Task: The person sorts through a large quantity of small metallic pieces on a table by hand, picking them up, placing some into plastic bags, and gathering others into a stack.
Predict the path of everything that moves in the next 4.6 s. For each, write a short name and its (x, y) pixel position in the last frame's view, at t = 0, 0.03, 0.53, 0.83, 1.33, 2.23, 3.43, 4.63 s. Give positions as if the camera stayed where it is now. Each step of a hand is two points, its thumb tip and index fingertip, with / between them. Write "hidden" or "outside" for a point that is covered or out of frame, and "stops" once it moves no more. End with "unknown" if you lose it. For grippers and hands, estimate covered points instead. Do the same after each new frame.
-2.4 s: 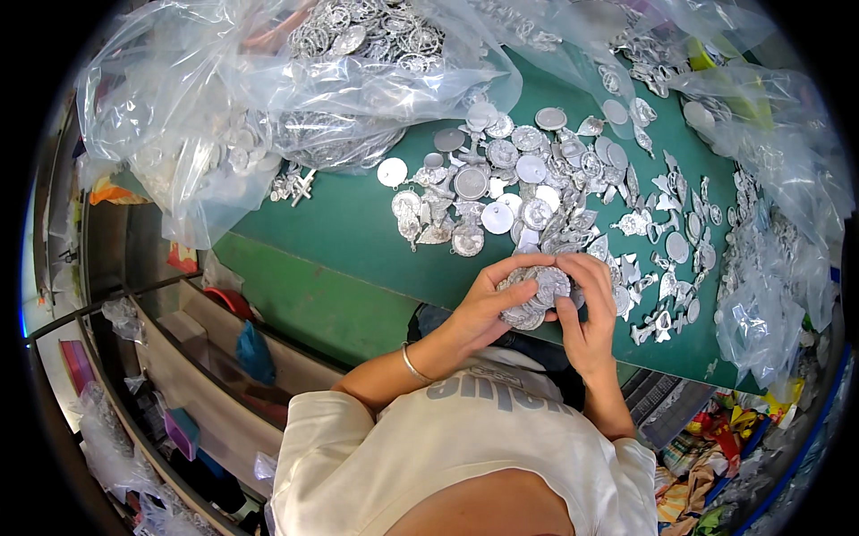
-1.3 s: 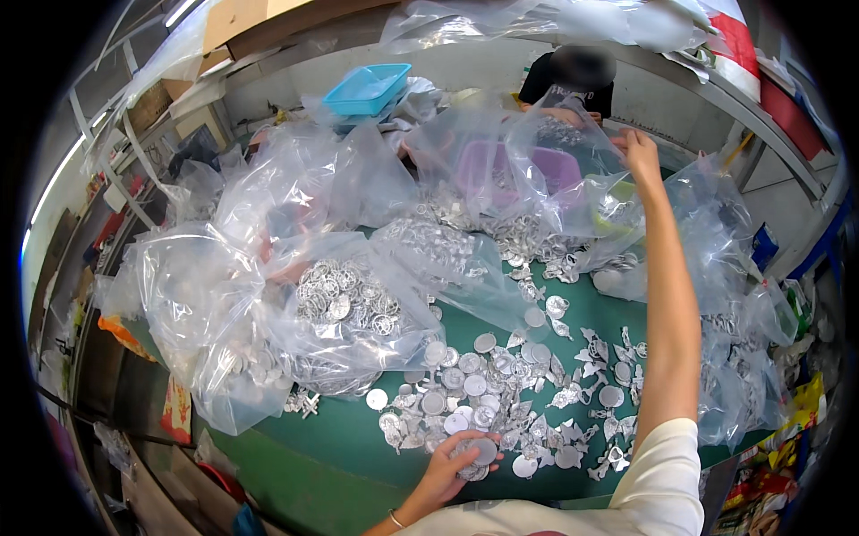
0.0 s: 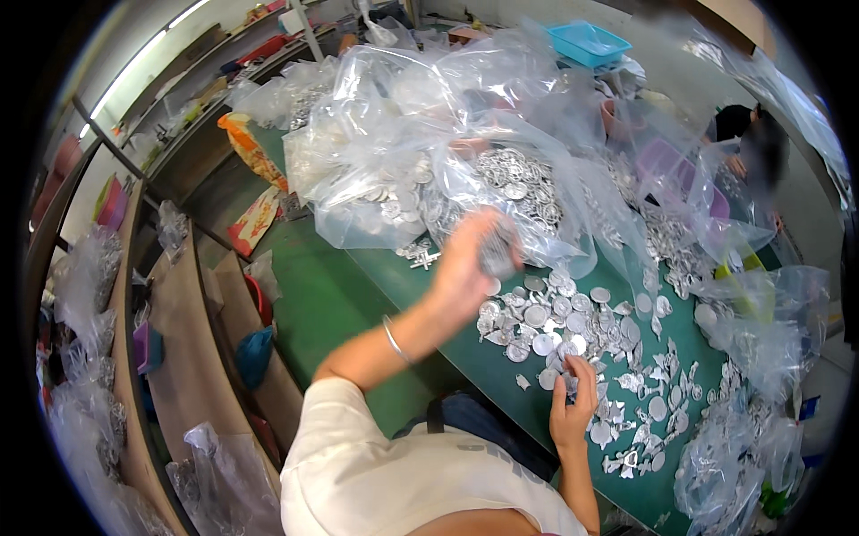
stack of round silver medallions: (498, 251) (478, 212) (396, 120) (369, 93) (390, 222) (365, 177) (400, 174) (400, 174)
clear plastic bag of round medallions: (376, 174) (376, 174) (377, 159) (369, 161) (353, 182) (379, 185) (392, 165) (392, 165)
left hand: (491, 216)/(504, 219) (468, 178)/(481, 182) (395, 100)/(393, 105) (368, 73)/(369, 80) (389, 184)/(396, 195) (372, 151)/(375, 156) (486, 305)/(495, 284) (516, 317)/(530, 305)
right hand: (562, 380)/(570, 360) (562, 381)/(569, 362) (557, 388)/(556, 380) (551, 390)/(549, 384) (481, 319)/(475, 293) (454, 148)/(448, 152) (527, 301)/(528, 293) (568, 326)/(578, 311)

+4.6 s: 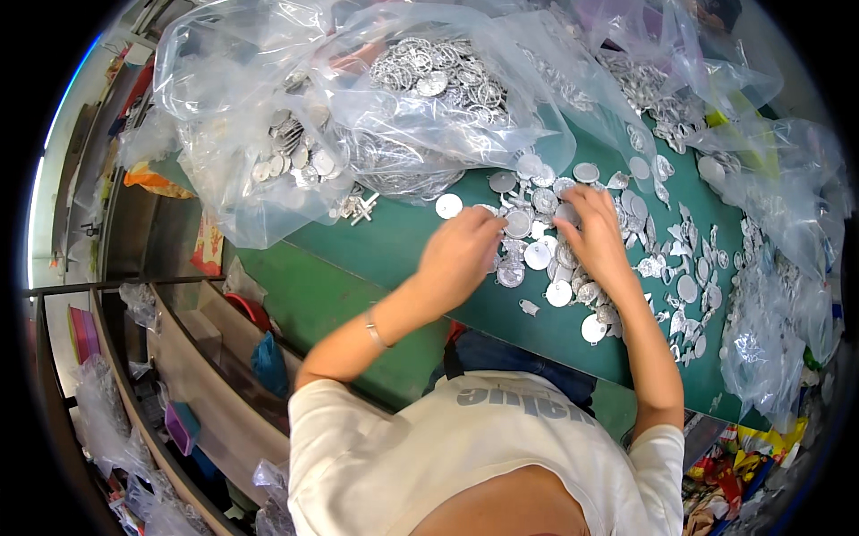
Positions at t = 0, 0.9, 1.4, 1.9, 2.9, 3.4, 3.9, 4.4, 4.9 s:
stack of round silver medallions: hidden hidden hidden (482, 282) (519, 297) (532, 314) (536, 328) (549, 344) hidden
small stack of silver discs: hidden hidden (590, 256) (613, 256) (624, 309) (642, 344) (644, 350) (646, 355) (661, 351)
left hand: (494, 238)/(505, 220) (519, 208)/(537, 193) (539, 174)/(546, 168) (505, 263)/(511, 262) (524, 275)/(527, 290) (531, 296)/(538, 307) (549, 303)/(558, 319) (568, 327)/(583, 317) (580, 323)/(595, 318)
right hand: (560, 223)/(566, 202) (570, 192)/(576, 174) (581, 259)/(581, 231) (614, 252)/(610, 242) (628, 296)/(621, 297) (649, 325)/(642, 312) (577, 341)/(599, 320) (653, 329)/(645, 333) (655, 331)/(649, 333)

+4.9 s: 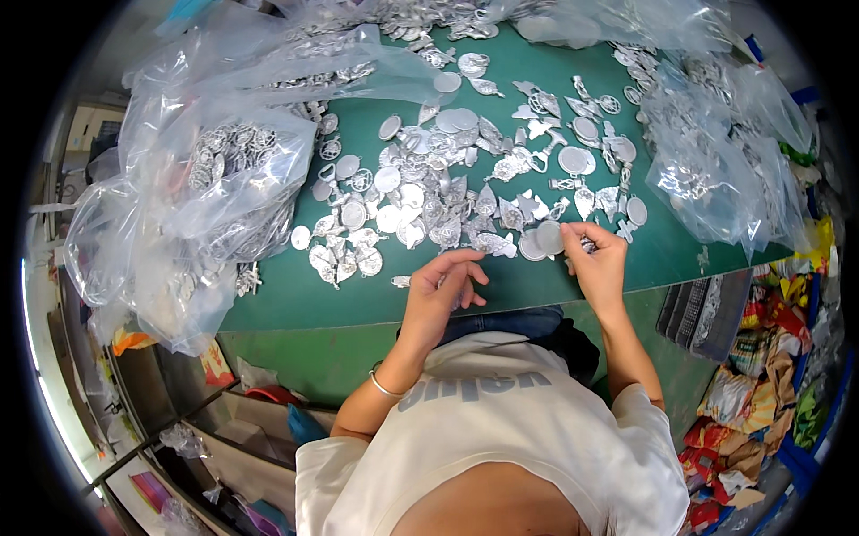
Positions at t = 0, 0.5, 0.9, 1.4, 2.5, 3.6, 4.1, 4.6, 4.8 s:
stack of round silver medallions: hidden hidden hidden (417, 152) (446, 146) (457, 201) (471, 155) (481, 165) (484, 169)
small stack of silver discs: (587, 244) (574, 210) (563, 182) (546, 148) (549, 107) (516, 145) (514, 18) outside outside
left hand: (464, 268)/(479, 254) (460, 137)/(455, 115) (453, 137)/(451, 117) (421, 118)/(438, 122) (458, 118)/(469, 110) (473, 183)/(480, 172) (492, 147)/(492, 135) (508, 185)/(515, 170) (506, 186)/(513, 171)
right hand: (564, 227)/(562, 232) (497, 138)/(500, 115) (473, 113)/(476, 109) (532, 105)/(528, 122) (524, 85)/(526, 90) (493, 149)/(499, 152) outside outside outside

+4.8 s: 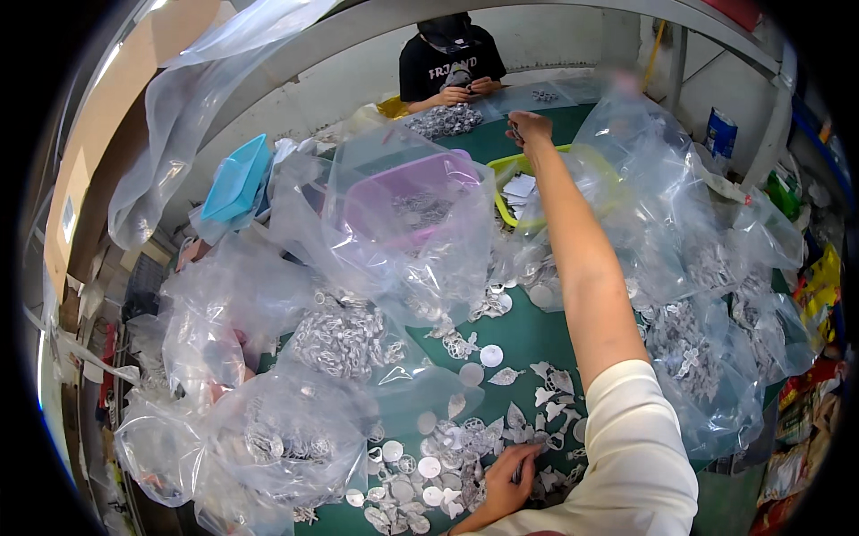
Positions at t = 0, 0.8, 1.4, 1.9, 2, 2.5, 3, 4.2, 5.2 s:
stack of round silver medallions: (511, 448) (524, 457) (509, 490) (520, 521) (514, 524) (513, 503) (503, 492) (493, 492) (508, 476)
small stack of silver discs: (515, 133) (545, 260) (566, 480) (528, 505) hidden hidden hidden hidden hidden
left hand: (530, 456)/(535, 445) (532, 442)/(539, 434) (494, 469)/(523, 455) (503, 498)/(524, 484) (506, 499)/(523, 482) (501, 484)/(514, 467) (494, 472)/(499, 456) (485, 475)/(486, 469) (506, 458)/(508, 451)
right hand: (510, 114)/(508, 115) (514, 224)/(522, 245) (574, 469)/(552, 447) (519, 503)/(515, 493) (517, 502)/(512, 492) (493, 349)/(493, 324) (501, 348)/(498, 335) (467, 342)/(470, 321) (471, 327)/(473, 298)

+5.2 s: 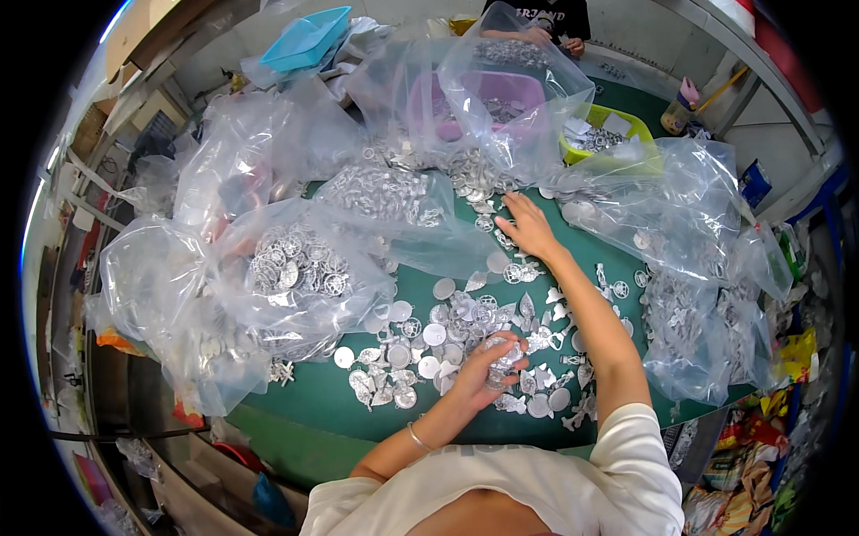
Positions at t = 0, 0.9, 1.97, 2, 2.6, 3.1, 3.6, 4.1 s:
stack of round silver medallions: (503, 363) (466, 415) (478, 415) (483, 411) (403, 394) (345, 378) (259, 379) (225, 302)
left hand: (507, 343)/(509, 339) (457, 385)/(475, 384) (460, 393)/(474, 367) (463, 394)/(476, 367) (463, 381)/(465, 360) (323, 371)/(326, 353) (240, 375)/(233, 365) (202, 303)/(200, 297)
right hand: (494, 223)/(501, 201) (535, 376)/(534, 364) (458, 415)/(461, 385) (461, 411)/(464, 383) (458, 407)/(460, 371) (458, 397)/(460, 372) (458, 397)/(450, 388) (451, 397)/(443, 394)

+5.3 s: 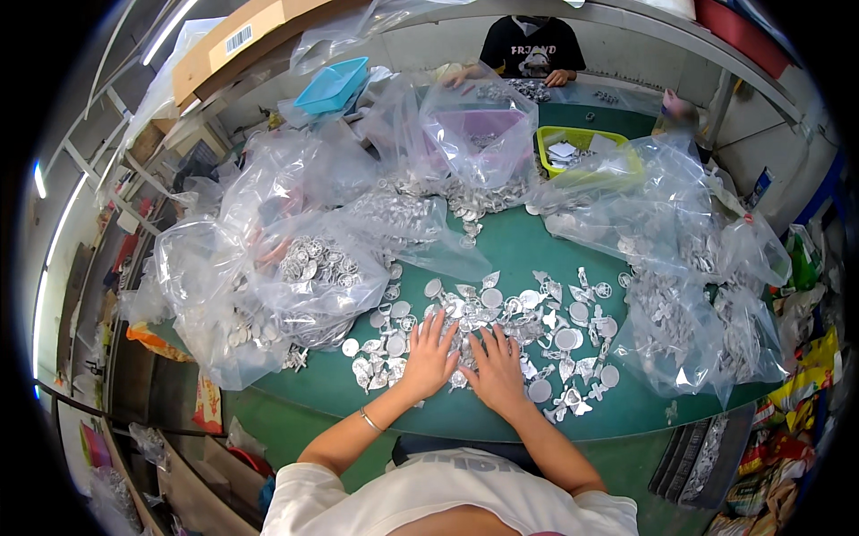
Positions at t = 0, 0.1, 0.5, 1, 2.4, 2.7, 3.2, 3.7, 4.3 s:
handful of silver medallions: hidden hidden hidden hidden (489, 312) (485, 336) (478, 366) (460, 327) (461, 326)
left hand: (458, 355)/(455, 324) (458, 355)/(455, 325) (456, 350)/(452, 327) (454, 351)/(449, 337) (437, 352)/(441, 335) (441, 357)/(447, 349) (452, 376)/(460, 365) (451, 342)/(445, 330) (419, 335)/(422, 328)
right hand: (463, 369)/(475, 337) (464, 369)/(476, 338) (467, 371)/(475, 345) (503, 329)/(501, 307) (490, 307)/(492, 307) (490, 324)/(484, 326) (471, 349)/(468, 350) (460, 323)/(462, 317) (455, 332)/(458, 315)

